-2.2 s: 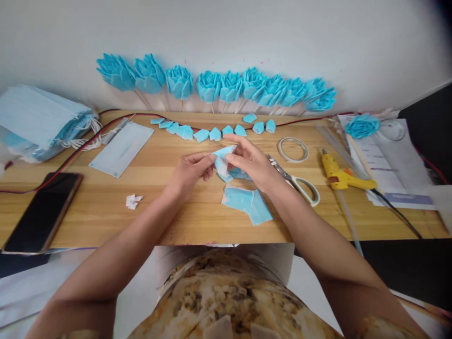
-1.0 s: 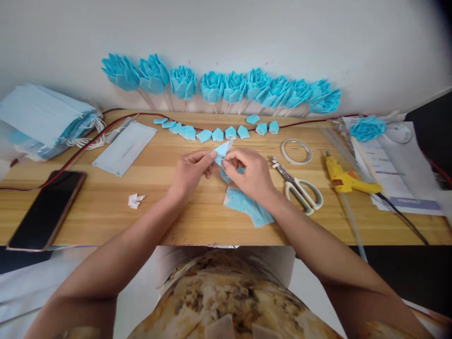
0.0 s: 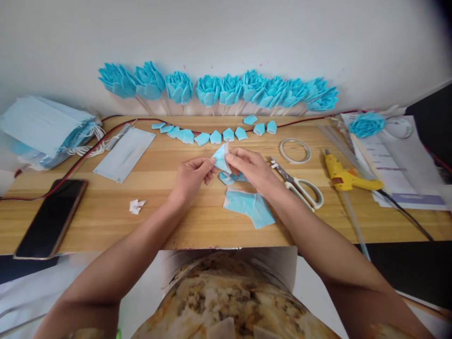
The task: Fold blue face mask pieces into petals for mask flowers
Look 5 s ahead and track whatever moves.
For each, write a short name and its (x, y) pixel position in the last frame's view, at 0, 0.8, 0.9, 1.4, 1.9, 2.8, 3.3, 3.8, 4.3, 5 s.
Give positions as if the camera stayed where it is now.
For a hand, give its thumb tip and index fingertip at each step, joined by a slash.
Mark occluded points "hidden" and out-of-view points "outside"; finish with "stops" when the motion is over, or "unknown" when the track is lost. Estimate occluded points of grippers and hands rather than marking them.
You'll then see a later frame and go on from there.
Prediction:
left hand: (220, 158)/(216, 170) (221, 160)/(217, 170) (220, 159)/(217, 169) (221, 163)/(216, 167) (218, 159)/(216, 168) (216, 157)/(213, 165) (221, 158)/(215, 168) (223, 159)/(217, 169) (224, 164)/(216, 174) (225, 169)/(216, 176)
right hand: (223, 155)/(230, 166) (223, 160)/(239, 168) (223, 160)/(239, 168) (222, 160)/(237, 167) (223, 161)/(238, 168) (227, 165)/(214, 162) (222, 164)/(222, 165) (221, 165)/(223, 151) (221, 166)/(231, 166) (224, 161)/(224, 158)

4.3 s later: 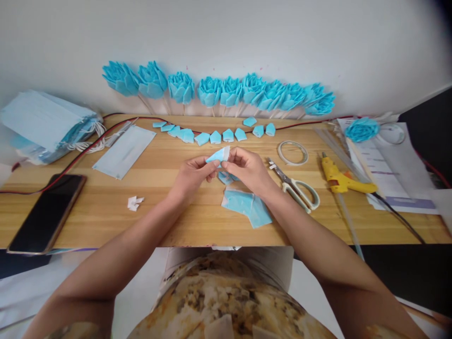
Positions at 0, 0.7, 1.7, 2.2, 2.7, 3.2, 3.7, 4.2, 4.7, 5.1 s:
right hand: (220, 164)/(229, 165) (223, 159)/(224, 157) (229, 159)/(213, 162) (231, 158)/(215, 160) (235, 156)/(223, 142) (223, 162)/(222, 157) (227, 159)/(217, 161) (229, 159)/(214, 161) (231, 158)/(217, 153) (225, 157)/(227, 167)

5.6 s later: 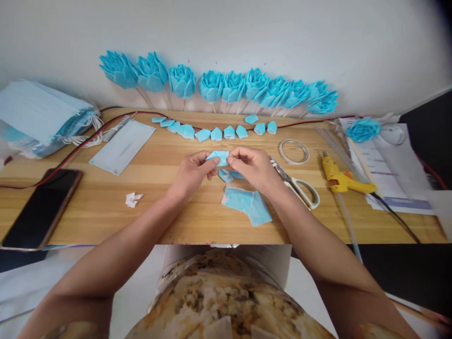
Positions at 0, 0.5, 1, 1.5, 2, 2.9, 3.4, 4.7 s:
folded blue mask piece: (219, 157) (217, 158) (214, 157) (220, 162) (224, 166) (228, 175) (228, 174) (227, 160)
small white tape piece: hidden hidden hidden hidden (286, 163) (235, 175) (233, 172) hidden
left hand: (221, 160)/(216, 170) (223, 162)/(216, 167) (217, 160)/(213, 166) (225, 166)/(218, 170) (227, 170)/(221, 175) (235, 180)/(226, 184) (236, 178)/(228, 182) (234, 168)/(223, 173)
right hand: (227, 160)/(230, 165) (226, 162)/(229, 167) (292, 110)/(281, 114) (287, 170)/(283, 169) (286, 167)/(283, 167) (241, 178)/(231, 179) (241, 179)/(232, 181) (229, 167)/(223, 150)

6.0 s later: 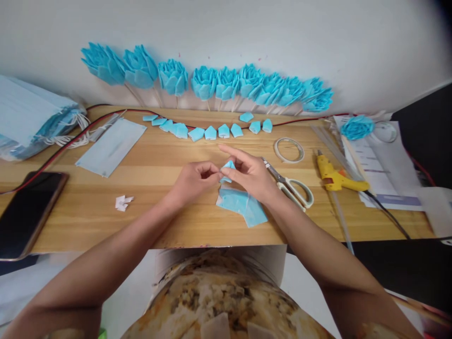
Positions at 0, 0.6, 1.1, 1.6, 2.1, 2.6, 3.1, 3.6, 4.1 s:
folded blue mask piece: (227, 169) (228, 171) (221, 159) (221, 159) (215, 160) (219, 162) (221, 165) (223, 166) (243, 189)
white-handled scissors: (287, 183) (287, 183) (287, 183) (287, 183) (287, 183) (287, 183) (287, 183) (287, 183) (300, 185)
small white tape piece: hidden (226, 178) (221, 168) (221, 167) (218, 167) (222, 169) (224, 173) (224, 173) (242, 198)
left hand: (225, 175)/(219, 181) (226, 174)/(218, 179) (220, 166)/(210, 173) (221, 166)/(210, 173) (218, 166)/(211, 172) (224, 167)/(219, 171) (226, 168)/(223, 174) (228, 168)/(225, 177) (247, 193)/(242, 200)
right hand: (221, 170)/(214, 148) (231, 154)/(223, 145) (225, 168)/(217, 147) (225, 167)/(218, 149) (243, 154)/(234, 140) (274, 160)/(268, 161) (268, 159)/(263, 161) (268, 159)/(265, 161) (288, 150)/(285, 151)

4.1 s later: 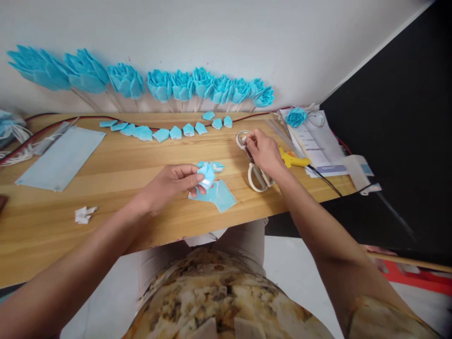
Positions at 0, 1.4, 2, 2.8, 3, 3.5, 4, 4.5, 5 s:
folded blue mask piece: (206, 175) (263, 182) (217, 184) (188, 163) (190, 162) (200, 158) (194, 160) stops
white-handled scissors: (255, 166) (279, 178) (257, 177) (251, 173) stops
small white tape piece: (206, 184) (261, 190) (218, 192) (190, 170) (191, 169) (200, 165) (196, 166) stops
left hand: (209, 178)/(207, 186) (275, 185)/(263, 193) (219, 184)/(215, 194) (193, 165)/(188, 172) (194, 165)/(188, 173) (202, 160)/(197, 168) (199, 161)/(193, 169) stops
right hand: (246, 140)/(244, 141) (274, 160)/(279, 176) (258, 162)/(263, 170) (234, 160)/(231, 162) (235, 158)/(231, 161) (235, 156)/(232, 160) (235, 156)/(233, 160) (236, 155)/(234, 159) (236, 152)/(234, 156)

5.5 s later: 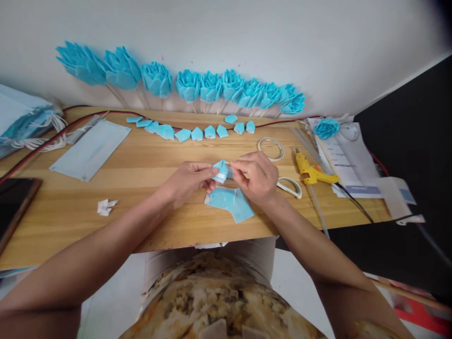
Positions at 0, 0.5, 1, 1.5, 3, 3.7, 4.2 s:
folded blue mask piece: (220, 170) (219, 169) (218, 169) (218, 165) (217, 163) (218, 158) (214, 152)
small white tape piece: (220, 177) (220, 176) (219, 175) (218, 171) (217, 168) (218, 165) hidden
small white tape piece: (228, 165) (227, 165) (223, 164) (222, 163) (221, 161) (221, 156) (218, 151)
left hand: (226, 171)/(220, 181) (225, 170)/(219, 179) (226, 170)/(219, 175) (222, 165)/(217, 172) (219, 163)/(212, 169) (219, 165)/(210, 171) (214, 157)/(208, 167)
right hand: (234, 163)/(226, 168) (231, 167)/(225, 170) (227, 169)/(220, 170) (238, 159)/(226, 148) (220, 152)/(214, 142) (221, 150)/(213, 142) (214, 163)/(209, 143)

